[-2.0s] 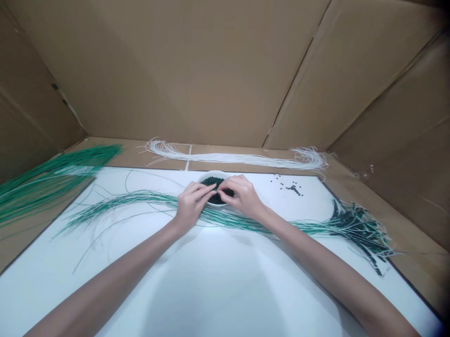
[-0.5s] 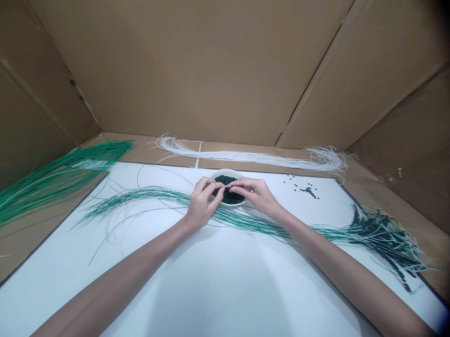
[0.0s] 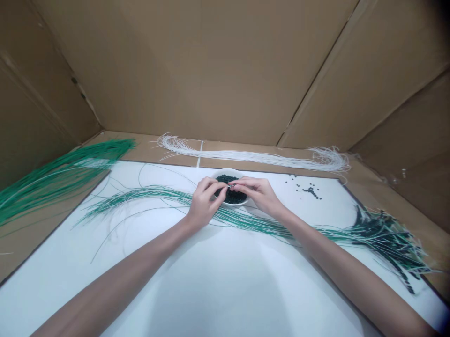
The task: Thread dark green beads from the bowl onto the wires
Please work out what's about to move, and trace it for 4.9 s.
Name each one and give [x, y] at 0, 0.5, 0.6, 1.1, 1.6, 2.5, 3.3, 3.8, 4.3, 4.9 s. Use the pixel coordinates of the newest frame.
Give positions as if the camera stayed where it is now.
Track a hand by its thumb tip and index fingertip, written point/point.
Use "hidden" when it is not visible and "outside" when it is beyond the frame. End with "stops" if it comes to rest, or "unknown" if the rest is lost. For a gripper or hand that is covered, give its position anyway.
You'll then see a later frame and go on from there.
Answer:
right hand: [236, 187]/[230, 188] [236, 188]/[229, 189] [235, 188]/[229, 188] [235, 188]/[231, 185] [235, 191]/[235, 187] [235, 189]/[233, 189] [235, 191]/[234, 191] [235, 191]/[233, 194] [232, 194]/[230, 197] [236, 191]/[233, 186]

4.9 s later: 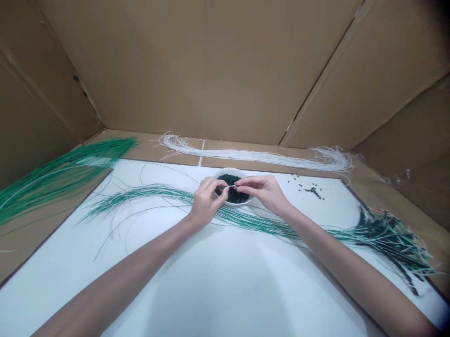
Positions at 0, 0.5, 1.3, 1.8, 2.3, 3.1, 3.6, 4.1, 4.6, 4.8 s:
right hand: [238, 190]/[235, 185] [238, 189]/[236, 186] [239, 189]/[235, 186] [239, 187]/[233, 188] [238, 190]/[232, 189] [237, 189]/[233, 190] [236, 187]/[236, 193] [238, 187]/[237, 192] [237, 185]/[236, 191] [235, 194]/[235, 196]

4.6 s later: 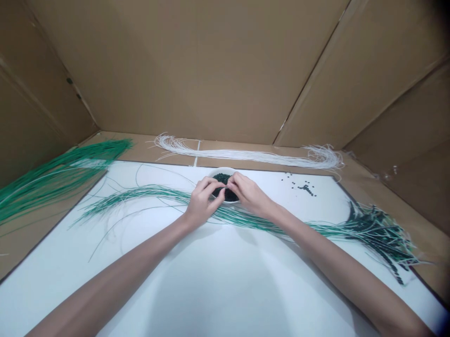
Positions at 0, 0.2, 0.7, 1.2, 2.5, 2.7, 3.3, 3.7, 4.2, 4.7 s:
right hand: [230, 184]/[230, 190] [229, 193]/[230, 195] [230, 186]/[227, 187] stops

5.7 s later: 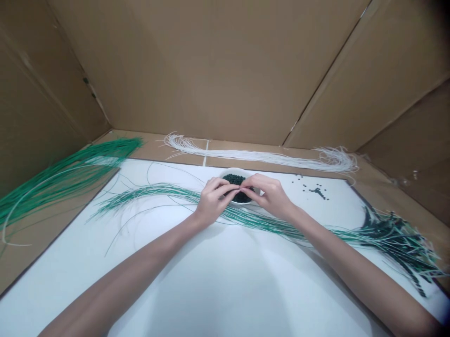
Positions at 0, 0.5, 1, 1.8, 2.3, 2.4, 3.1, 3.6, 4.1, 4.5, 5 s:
thin white wire with dark green beads: [239, 188] [245, 183] [246, 177] [243, 183] [248, 185] [248, 185] [246, 191] [246, 194] [243, 194] [228, 187] [232, 180]
left hand: [236, 193]/[239, 188] [238, 190]/[241, 183] [233, 186]/[235, 181] [233, 186]/[235, 185] [234, 191]/[249, 187] [233, 193]/[248, 188] [232, 196]/[243, 193] [230, 203]/[242, 199] [237, 205]/[236, 199] [221, 190]/[220, 190] [229, 183]/[230, 185]
right hand: [244, 190]/[242, 192] [253, 184]/[252, 188] [268, 178]/[266, 182] [272, 186]/[268, 190] [273, 186]/[269, 191] [273, 186]/[270, 191] [270, 188]/[266, 192] [267, 190]/[264, 195] [260, 194]/[257, 198] [242, 186]/[239, 189] [239, 189]/[237, 186]

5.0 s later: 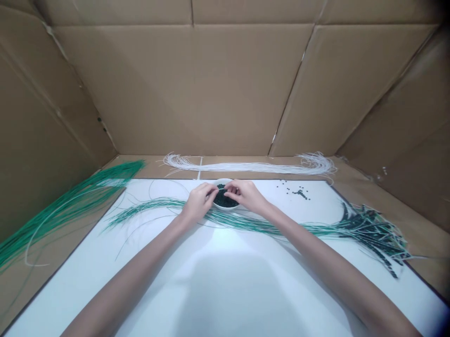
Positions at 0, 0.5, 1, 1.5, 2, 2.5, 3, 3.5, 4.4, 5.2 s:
thin white wire with dark green beads: [220, 189] [210, 191] [221, 194] [221, 195] stops
left hand: [217, 191]/[218, 193] [210, 191]/[213, 194] [217, 198]/[221, 198] [218, 199]/[222, 198] [219, 200]/[222, 198] stops
right hand: [227, 196]/[225, 194] [225, 199]/[224, 201] [226, 196]/[225, 194] [226, 197]/[227, 195] [226, 198]/[225, 198] [226, 197]/[226, 196] [227, 198]/[227, 198] stops

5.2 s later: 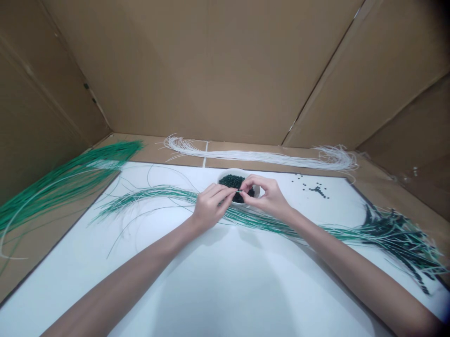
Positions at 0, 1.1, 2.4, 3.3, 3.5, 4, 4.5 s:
right hand: [244, 194]/[244, 194] [243, 190]/[239, 191] [244, 188]/[240, 189] [241, 192]/[238, 191] [241, 191]/[239, 189] stops

